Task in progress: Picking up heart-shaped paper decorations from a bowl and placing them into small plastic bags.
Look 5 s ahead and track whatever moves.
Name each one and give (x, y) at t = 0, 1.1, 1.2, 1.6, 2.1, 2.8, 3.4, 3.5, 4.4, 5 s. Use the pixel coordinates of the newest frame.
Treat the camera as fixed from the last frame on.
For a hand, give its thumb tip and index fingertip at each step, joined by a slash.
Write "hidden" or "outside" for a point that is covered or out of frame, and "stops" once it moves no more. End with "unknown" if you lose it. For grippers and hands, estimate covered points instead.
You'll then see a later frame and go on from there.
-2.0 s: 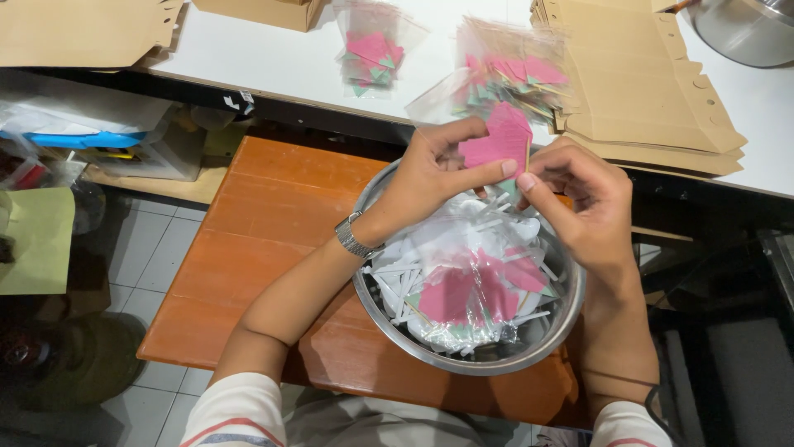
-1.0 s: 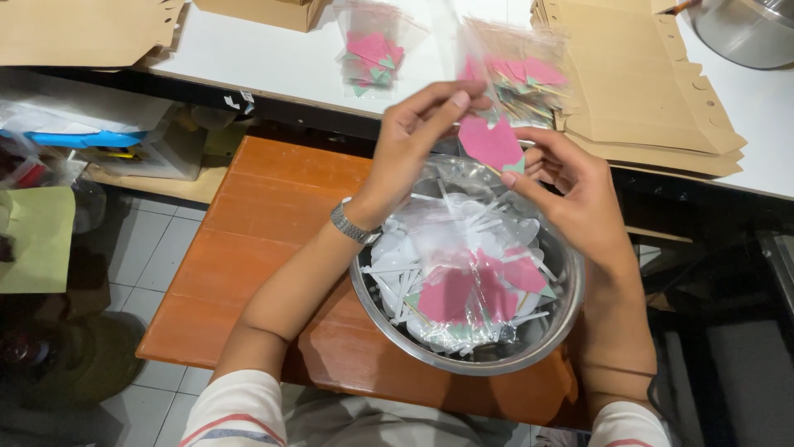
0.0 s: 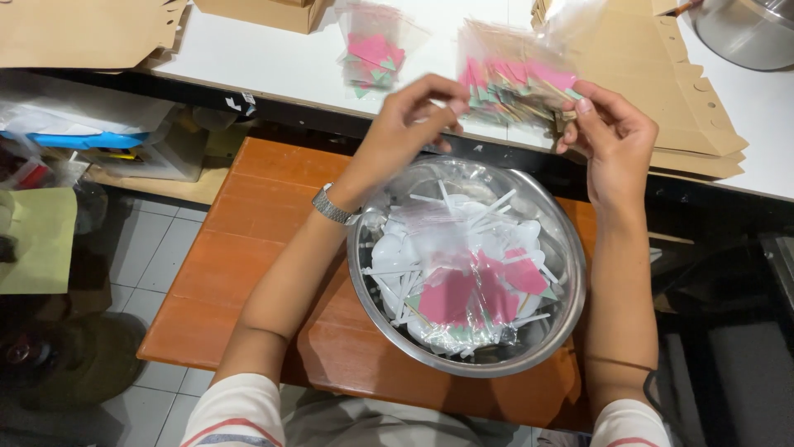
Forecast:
clear bag with pink paper and toothpick: hidden hidden hidden (494, 200) (502, 142) (493, 136) (489, 139) (481, 142) (458, 164) (487, 126)
left hand: (461, 115)/(466, 105) (449, 223)/(453, 209) (456, 216)/(464, 200) (497, 157)/(495, 146) (463, 104)/(431, 60) (530, 197)/(524, 134) (497, 128)/(501, 110) (471, 104)/(479, 87) (442, 87)/(452, 68) (498, 132)/(506, 121)
right hand: (580, 100)/(575, 86) (520, 161)/(515, 165) (519, 166)/(513, 169) (508, 210)/(508, 162) (525, 175)/(528, 169) (530, 156)/(524, 151) (517, 171)/(538, 128) (517, 175)/(525, 152) (500, 201)/(492, 197) (513, 163)/(528, 141)

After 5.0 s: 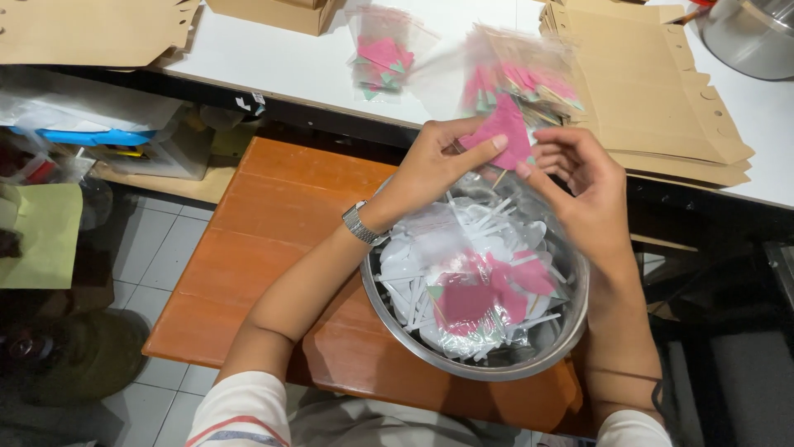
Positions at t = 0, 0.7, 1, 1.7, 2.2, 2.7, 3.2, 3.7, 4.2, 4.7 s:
clear bag with pink paper and toothpick: (499, 132) (580, 65) (553, 81) stops
clear bag with pink paper and toothpick: hidden hidden hidden hidden hidden (514, 127) (476, 156) (505, 129) (525, 105) (489, 108)
left hand: (509, 138)/(517, 127) (467, 106)/(471, 94) (506, 242)/(496, 237) (454, 238)/(460, 215) (463, 258)/(460, 243) (497, 131)/(505, 108) (453, 95)/(460, 81) (492, 148)/(492, 117) (496, 137)/(465, 113) (509, 142)/(510, 132)
right hand: (522, 169)/(538, 148) (598, 116)/(597, 99) (588, 104)/(584, 90) (531, 159)/(532, 171) (538, 155)/(539, 170) (507, 181)/(508, 183) (488, 204)/(494, 213) (516, 176)/(512, 183) (540, 152)/(546, 153) (510, 162)/(528, 153)

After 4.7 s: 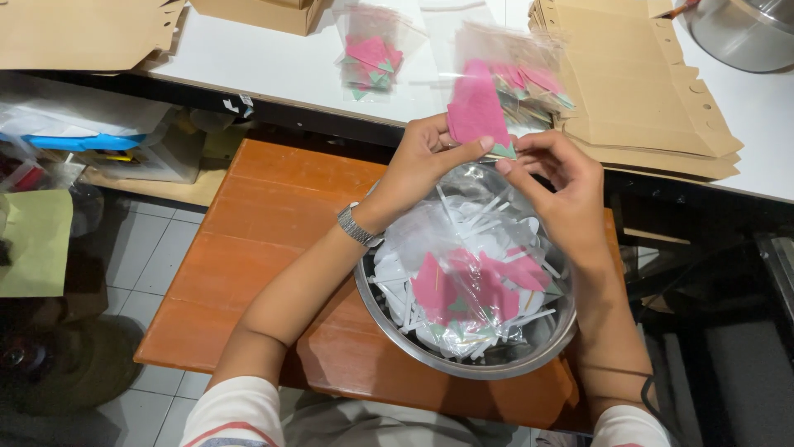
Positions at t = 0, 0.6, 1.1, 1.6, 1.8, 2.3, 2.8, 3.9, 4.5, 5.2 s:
clear bag with pink paper and toothpick: (476, 107) (448, 153) (452, 155) (543, 90) (548, 82) stops
clear bag with pink paper and toothpick: hidden hidden hidden hidden hidden hidden hidden (500, 158) (488, 167) (496, 135)
left hand: (498, 141)/(498, 131) (430, 82)/(444, 71) (416, 72)/(423, 39) (476, 213)/(479, 199) (446, 249)/(442, 214) (430, 245)/(428, 210) (445, 190)/(445, 181) (498, 169)/(490, 169) (502, 169)/(500, 162) (508, 157)/(516, 134)
right hand: (499, 161)/(517, 151) (477, 192)/(488, 201) (485, 189)/(494, 202) (573, 103)/(566, 131) (584, 92)/(571, 137) (544, 133)/(549, 180) (490, 203)/(492, 180) (520, 191)/(528, 194) (518, 194)/(518, 197) (496, 176)/(506, 165)

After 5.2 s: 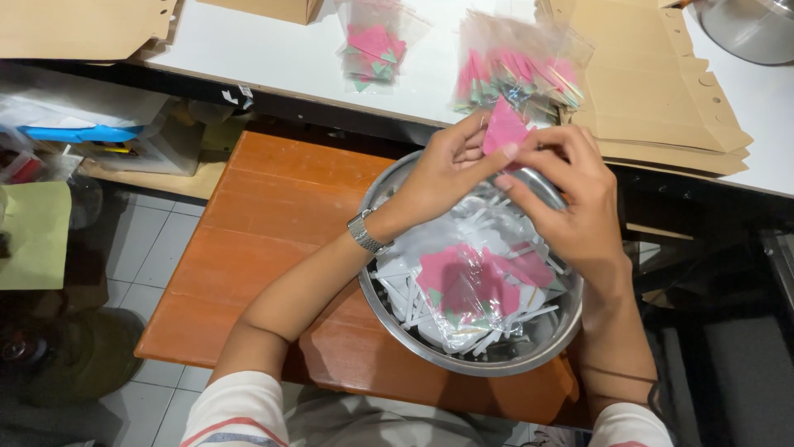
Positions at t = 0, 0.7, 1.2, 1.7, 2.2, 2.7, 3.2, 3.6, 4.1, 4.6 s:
clear bag with pink paper and toothpick: (504, 129) (475, 157) (516, 124) (485, 124) (485, 123) (496, 118) (560, 73) stops
clear bag with pink paper and toothpick: hidden hidden hidden hidden hidden hidden hidden hidden (476, 204) (518, 110)
left hand: (515, 151)/(524, 127) (464, 100)/(468, 97) (507, 149)/(510, 119) (511, 148)/(514, 141) (490, 108)/(499, 106) (439, 74)/(458, 86) (477, 212)/(470, 198) (424, 233)/(422, 207) (480, 172)/(469, 168) (492, 164)/(466, 142)
right hand: (502, 171)/(512, 160) (485, 192)/(494, 203) (517, 161)/(526, 155) (502, 167)/(507, 157) (524, 152)/(543, 133) (537, 148)/(540, 138) (586, 94)/(579, 80) (524, 166)/(514, 159) (487, 223)/(493, 208) (541, 132)/(546, 139)

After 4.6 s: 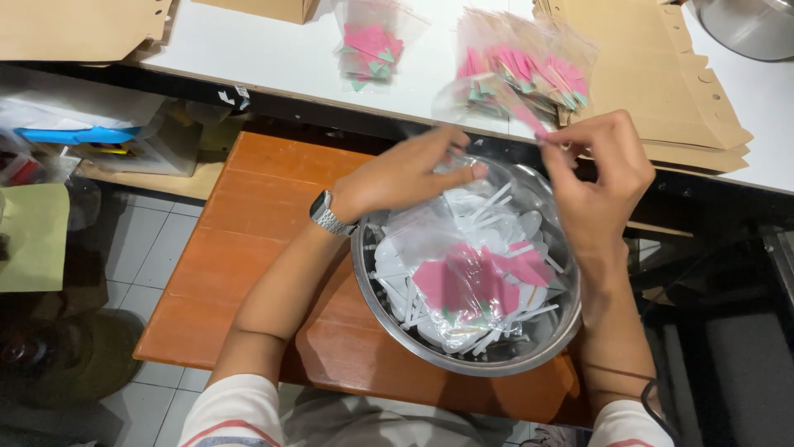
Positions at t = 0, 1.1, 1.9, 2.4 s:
clear bag with pink paper and toothpick: (516, 109) (480, 132) (494, 123) (473, 138)
left hand: (489, 163)/(464, 142) (407, 55)/(428, 48) (492, 117)/(505, 104) (458, 96)/(465, 85)
right hand: (539, 131)/(544, 138) (513, 158)/(514, 173) (499, 158)/(528, 119) (487, 172)/(491, 175)

